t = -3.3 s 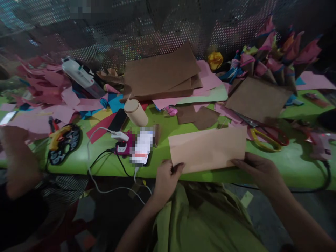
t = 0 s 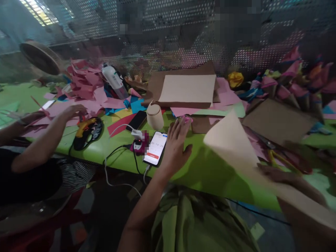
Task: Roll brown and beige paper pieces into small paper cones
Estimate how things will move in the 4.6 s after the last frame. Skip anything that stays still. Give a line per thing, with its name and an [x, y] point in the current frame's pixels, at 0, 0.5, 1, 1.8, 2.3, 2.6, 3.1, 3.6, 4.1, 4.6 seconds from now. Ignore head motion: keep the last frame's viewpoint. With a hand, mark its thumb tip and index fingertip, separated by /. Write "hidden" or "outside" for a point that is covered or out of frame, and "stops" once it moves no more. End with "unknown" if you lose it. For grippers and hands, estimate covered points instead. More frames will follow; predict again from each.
beige paper sheet, creased: hidden [229, 198] [213, 161] [211, 162] [211, 162] [210, 162] [207, 160] stops
left hand: [188, 144]/[191, 121] [186, 186]/[201, 184] [187, 166]/[187, 168] [186, 161]/[187, 150] [186, 161]/[186, 151] [186, 161]/[186, 150] [184, 158]/[185, 149] [185, 158]/[185, 149] [190, 163]/[200, 160] [199, 176]/[209, 165]

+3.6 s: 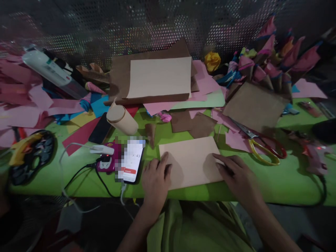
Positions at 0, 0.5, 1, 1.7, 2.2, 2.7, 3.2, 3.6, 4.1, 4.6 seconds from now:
beige paper sheet, creased: [191, 162] [190, 161] [192, 161] [196, 161] [194, 161] [193, 160] [197, 170] [199, 165] [192, 164] [189, 163]
left hand: [167, 165]/[166, 154] [173, 171]/[184, 163] [184, 183]/[194, 169] [181, 181]/[193, 168] [183, 182]/[193, 168] [182, 192]/[195, 182] [185, 204]/[187, 185] [178, 197]/[182, 187] [181, 202]/[188, 187] [169, 195]/[180, 181]
right hand: [219, 163]/[212, 156] [217, 164]/[212, 156] [217, 164]/[213, 154] [191, 207]/[183, 190] [222, 196]/[219, 183] [221, 197]/[214, 184] [166, 195]/[161, 190] [145, 187]/[142, 186] [194, 197]/[180, 186] [226, 188]/[213, 175]

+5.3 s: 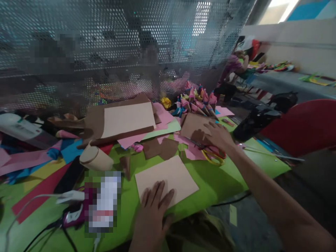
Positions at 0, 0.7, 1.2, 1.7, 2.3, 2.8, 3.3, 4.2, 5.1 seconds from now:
square brown paper sheet: [197, 127] [190, 115] [174, 118] stops
blue utility knife: hidden [204, 120] [204, 120] [204, 120] [232, 184] [232, 192] [232, 192] [226, 199] [207, 217]
left hand: [168, 210]/[174, 190] [166, 210]/[174, 191] [168, 209]/[175, 191] [168, 211]/[175, 193] [188, 191]/[187, 172] unknown
right hand: [205, 133]/[203, 125] [199, 106]/[198, 104] [190, 101]/[189, 100] [201, 118]/[208, 113] [240, 191]/[230, 179] [238, 201]/[226, 191] [237, 201]/[226, 191] [232, 206]/[222, 197] [217, 219]/[207, 206]

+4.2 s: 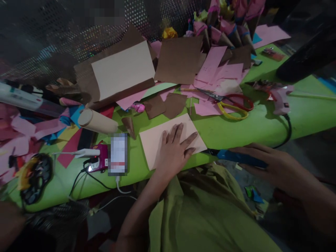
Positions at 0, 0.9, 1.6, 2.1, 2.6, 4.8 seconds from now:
beige paper sheet, creased: [171, 141] [177, 141] [179, 142] [178, 143] [174, 142] [173, 139]
blue utility knife: [237, 157] [210, 173] [182, 186] [171, 197] [213, 95] [208, 78]
left hand: [194, 149]/[196, 132] [175, 149]/[179, 134] [174, 152]/[178, 137] [168, 147]/[174, 133] [159, 138]/[159, 124] [156, 133]/[154, 133]
right hand: [241, 159]/[230, 151] [221, 170]/[212, 159] [195, 179]/[186, 169] [186, 189]/[175, 181] [219, 96]/[216, 87] [174, 109]/[177, 107]

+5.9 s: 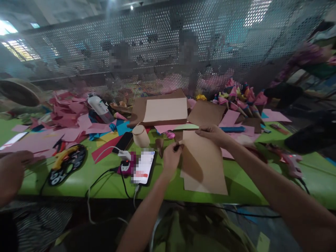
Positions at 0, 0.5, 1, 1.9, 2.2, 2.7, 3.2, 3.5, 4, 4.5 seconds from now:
beige paper sheet, creased: [202, 172] [190, 158] [191, 165] [198, 177] stops
beige paper half-sheet: [202, 154] [208, 117] [211, 120] stops
left hand: [181, 146]/[182, 148] [171, 162]/[167, 160] [173, 167]/[170, 156] [199, 200]/[203, 195] [193, 183]/[193, 185] [190, 180]/[191, 183] [189, 181]/[191, 183] [189, 181]/[191, 182] [188, 181]/[190, 179] [189, 185]/[208, 179]
right hand: [194, 131]/[200, 139] [221, 101]/[223, 105] [218, 160]/[208, 151] [226, 194]/[219, 187] [230, 184]/[226, 180] [227, 177]/[225, 176] [226, 177]/[224, 175] stops

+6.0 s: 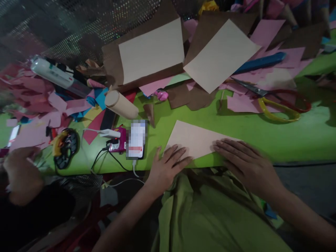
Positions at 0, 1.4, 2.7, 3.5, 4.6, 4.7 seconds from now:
beige paper sheet, creased: [197, 140] [204, 146] [200, 120] [209, 138] [205, 136] [205, 137]
left hand: [177, 165]/[191, 158] [178, 159]/[188, 158] [181, 119]/[179, 117] [175, 126]/[176, 124] [193, 126]/[195, 131] [193, 126]/[196, 130]
right hand: [223, 160]/[215, 146] [211, 138]/[209, 125] [209, 115]/[210, 108] [214, 119]/[213, 117] [205, 125]/[206, 114] [206, 125]/[207, 113]

